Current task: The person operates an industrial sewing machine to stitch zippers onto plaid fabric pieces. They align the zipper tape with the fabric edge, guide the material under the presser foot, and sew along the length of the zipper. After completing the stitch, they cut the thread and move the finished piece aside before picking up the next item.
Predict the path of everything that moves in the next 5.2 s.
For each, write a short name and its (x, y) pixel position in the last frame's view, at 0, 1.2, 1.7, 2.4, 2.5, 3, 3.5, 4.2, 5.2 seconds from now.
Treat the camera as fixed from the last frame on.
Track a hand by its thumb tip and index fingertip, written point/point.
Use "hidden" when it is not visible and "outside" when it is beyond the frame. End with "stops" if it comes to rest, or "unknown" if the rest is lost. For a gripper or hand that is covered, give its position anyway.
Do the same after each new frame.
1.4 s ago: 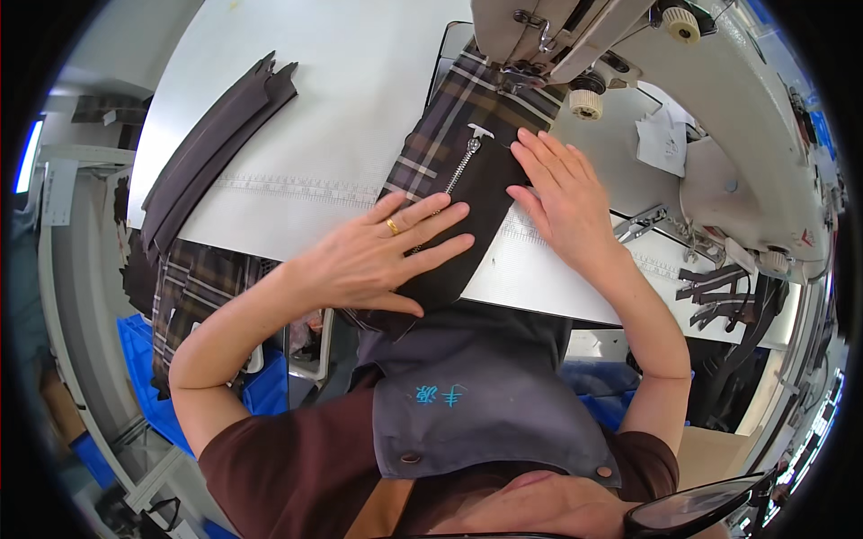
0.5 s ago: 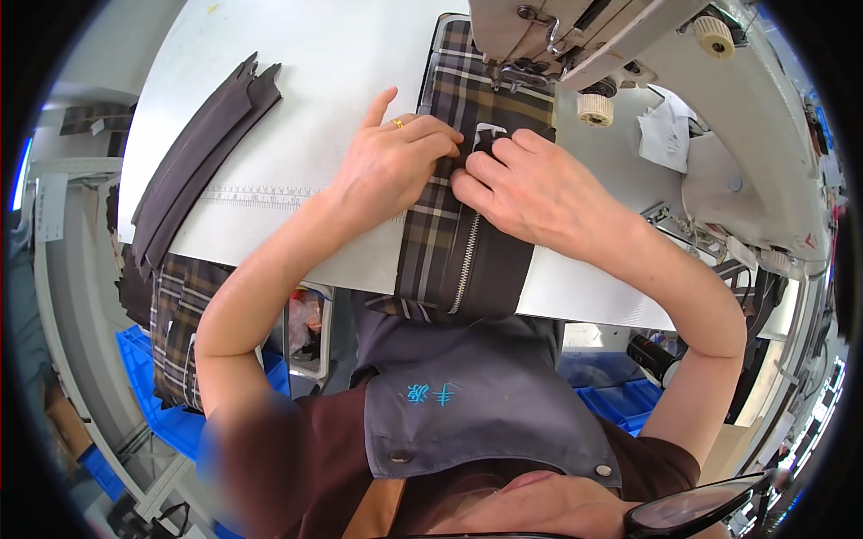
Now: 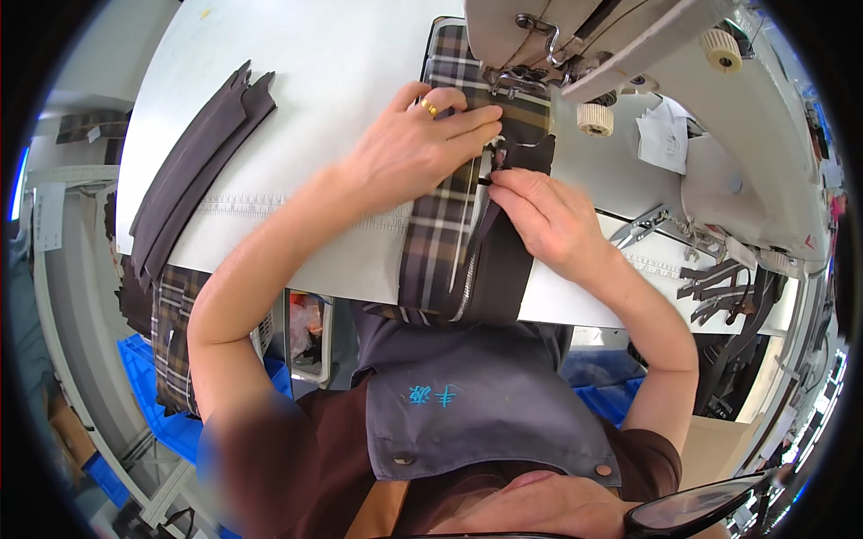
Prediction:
plaid fabric panel with zipper: (469, 205) (474, 183) stops
left hand: (456, 146)/(494, 123) (470, 141)/(474, 113) (469, 142)/(485, 110) (468, 132)/(480, 111) (468, 133)/(482, 111) (472, 128)/(482, 98) (456, 134)/(478, 105) (462, 135)/(477, 113) (470, 139)/(475, 114)
right hand: (509, 208)/(503, 192) (514, 156)/(506, 133) (516, 159)/(508, 137) (515, 158)/(505, 137) (513, 160)/(503, 138) (515, 150)/(507, 135) (510, 146)/(502, 132) (513, 153)/(508, 135) (522, 160)/(525, 135)

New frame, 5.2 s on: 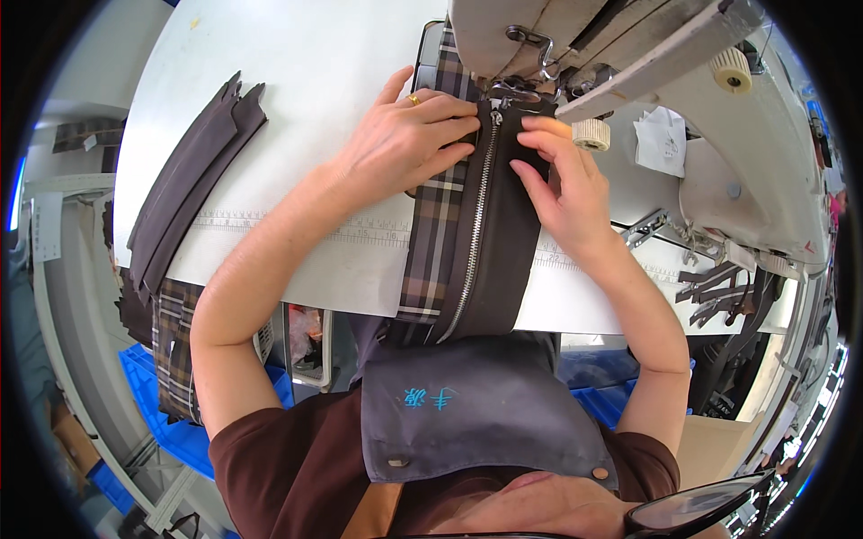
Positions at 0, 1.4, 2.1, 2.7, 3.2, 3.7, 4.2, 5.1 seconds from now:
dark brown fabric strip: (193, 182) (193, 182) (191, 194) (208, 216) (349, 276) (423, 231) (433, 221) (434, 219)
left hand: (464, 148)/(469, 122) (457, 154)/(471, 130) (208, 152)/(201, 138) (254, 204)/(254, 193) (304, 306)/(353, 273) (430, 163)/(467, 134) (435, 141)/(473, 123) (422, 155)/(490, 128)
right hand: (517, 168)/(520, 142) (500, 179)/(491, 139) (507, 170)/(498, 136) (504, 172)/(497, 138) (501, 173)/(491, 140) (494, 180)/(495, 147) stops

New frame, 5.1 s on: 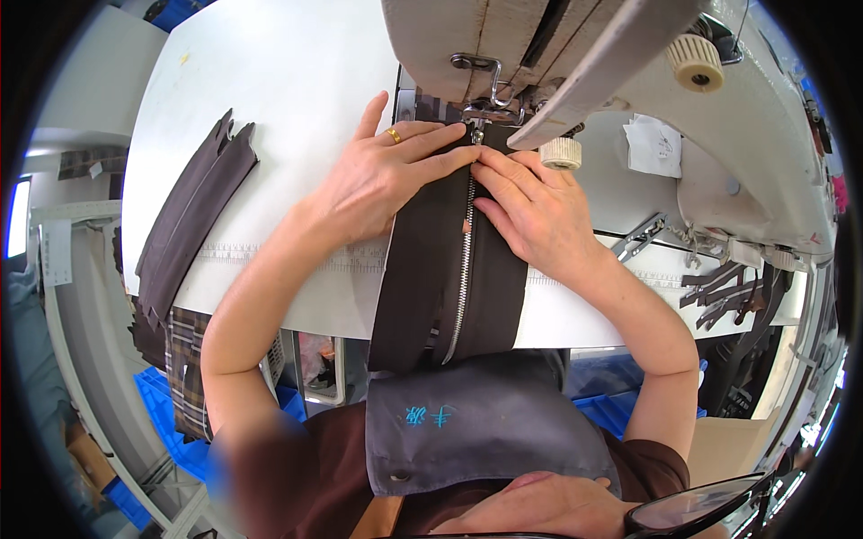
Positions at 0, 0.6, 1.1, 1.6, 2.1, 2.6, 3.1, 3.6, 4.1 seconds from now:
left hand: (411, 179)/(474, 147) (419, 189)/(472, 152) (428, 183)/(467, 143) (429, 186)/(458, 145) (399, 176)/(468, 142) (399, 170)/(470, 141) (436, 183)/(471, 142) (405, 184)/(472, 163) (398, 183)/(474, 160)
right hand: (482, 205)/(480, 169) (477, 203)/(492, 127) unknown

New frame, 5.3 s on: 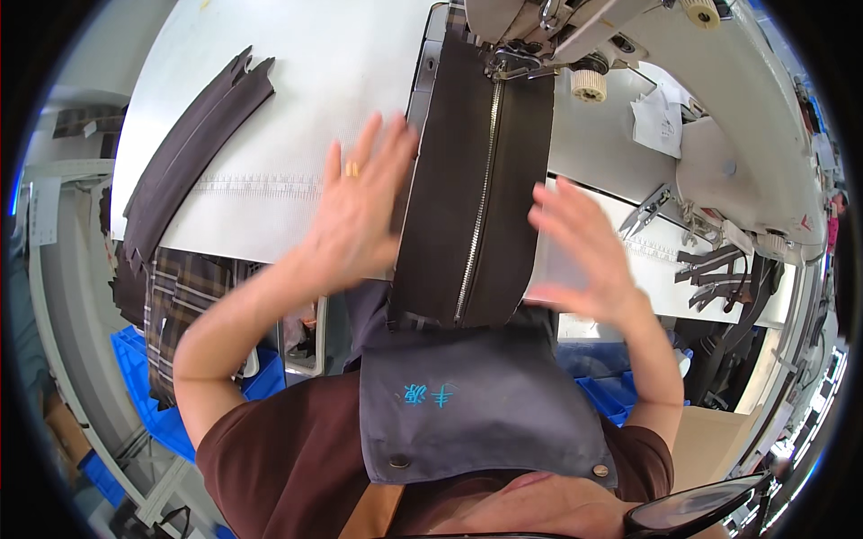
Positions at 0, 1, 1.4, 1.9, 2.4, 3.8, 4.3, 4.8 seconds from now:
plaid fabric panel with zipper: (489, 164) (491, 176) (491, 181) (490, 178) (490, 171) (496, 117) (490, 109) (488, 139)
dark brown fabric strip: (448, 182) (452, 189) (449, 199) (452, 191) (453, 186) (457, 125) (461, 69) (459, 44)
left hand: (409, 210)/(412, 130) (414, 292)/(422, 282) (418, 265)/(451, 236) (429, 266)/(454, 252) (413, 257)/(449, 244) (459, 135)/(480, 103) (465, 140)/(484, 100) (460, 122)/(477, 95)
right hand: (548, 257)/(529, 214) (483, 284)/(476, 255) (483, 305)/(471, 274) (484, 310)/(472, 280) (483, 306)/(471, 268) (493, 265)/(476, 229) (505, 192)/(489, 161) (529, 137)/(521, 110)

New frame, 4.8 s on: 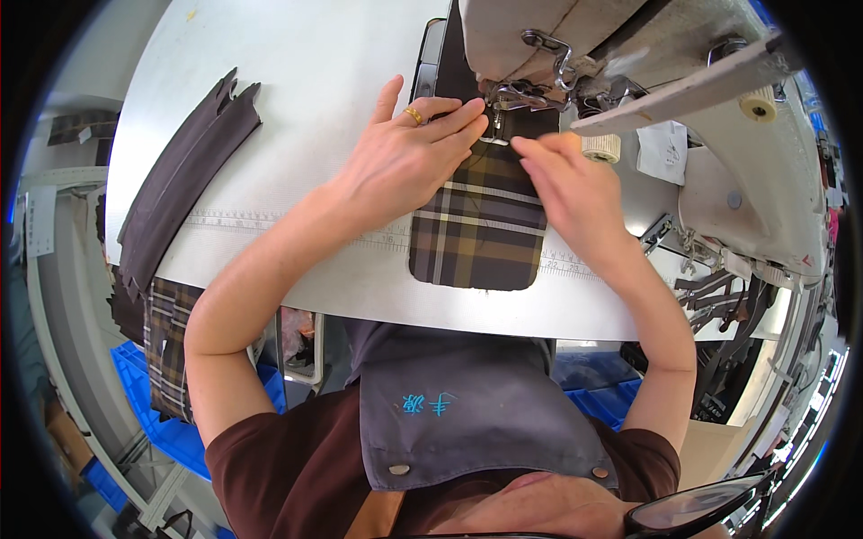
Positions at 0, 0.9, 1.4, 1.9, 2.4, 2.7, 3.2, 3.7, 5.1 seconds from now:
plaid fabric panel with zipper: (485, 168) (478, 182) (480, 182) (443, 150) (464, 171) (474, 184) (472, 186) (476, 178) (475, 169)
left hand: (457, 152)/(475, 123) (474, 119)/(470, 115) (482, 111)/(482, 103) (465, 108)/(472, 102) (476, 116)/(480, 102) (463, 132)/(480, 120) (459, 131)/(474, 120) (465, 114)/(475, 108) (436, 112)/(470, 105)
right hand: (528, 169)/(520, 141) (503, 131)/(501, 117) (507, 128)/(510, 119) (451, 181)/(459, 160) (485, 226)/(483, 210) (518, 168)/(502, 139) (523, 169)/(492, 132) (529, 153)/(498, 125) (520, 150)/(493, 119)

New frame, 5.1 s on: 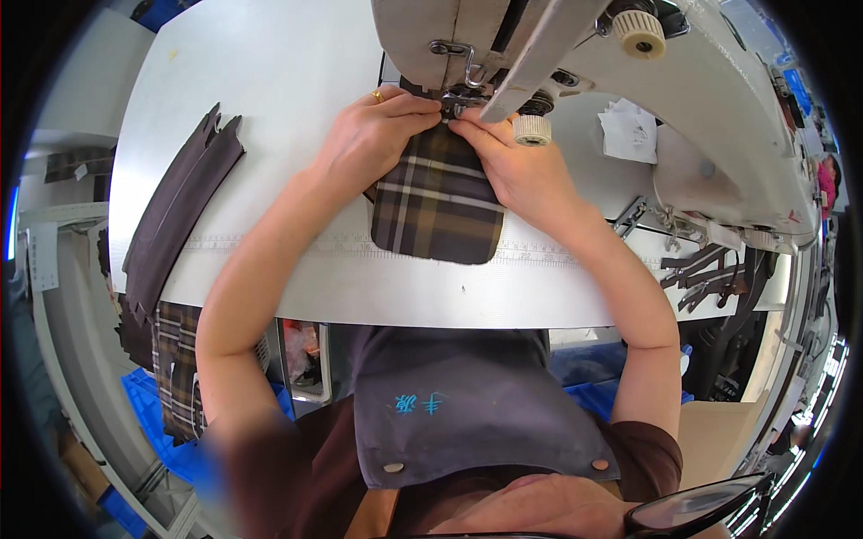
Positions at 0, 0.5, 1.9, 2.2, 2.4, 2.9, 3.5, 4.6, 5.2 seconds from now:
plaid fabric panel with zipper: (440, 175) (463, 167) (328, 212) (351, 189) (312, 214) (217, 454) (203, 462) stops
dark brown fabric strip: (411, 84) (407, 78) (312, 240) (349, 201) (317, 230) (218, 461) hidden hidden hidden
plaid fabric panel with slot opening: (178, 371) (178, 371) (178, 371) (178, 371) (178, 371) (178, 371) (191, 407) (310, 282) (386, 230)
metal thread snips: (630, 217) (618, 230) hidden (578, 244) (578, 244) hidden hidden hidden hidden
left hand: (401, 126)/(432, 115) (413, 127)/(424, 112) (249, 259)/(263, 221) (341, 140)/(322, 170) (289, 195)/(298, 197) (176, 445)/(153, 450) (183, 320)/(173, 316) (161, 261)/(145, 272) (364, 104)/(351, 94)
right hand: (484, 151)/(453, 126) (635, 238)/(627, 209) (489, 240)/(479, 199) (437, 307)/(407, 271) (467, 302)/(450, 262) (607, 182)/(603, 158) (621, 176)/(620, 158) (325, 297)/(314, 271) (448, 250)/(414, 212)

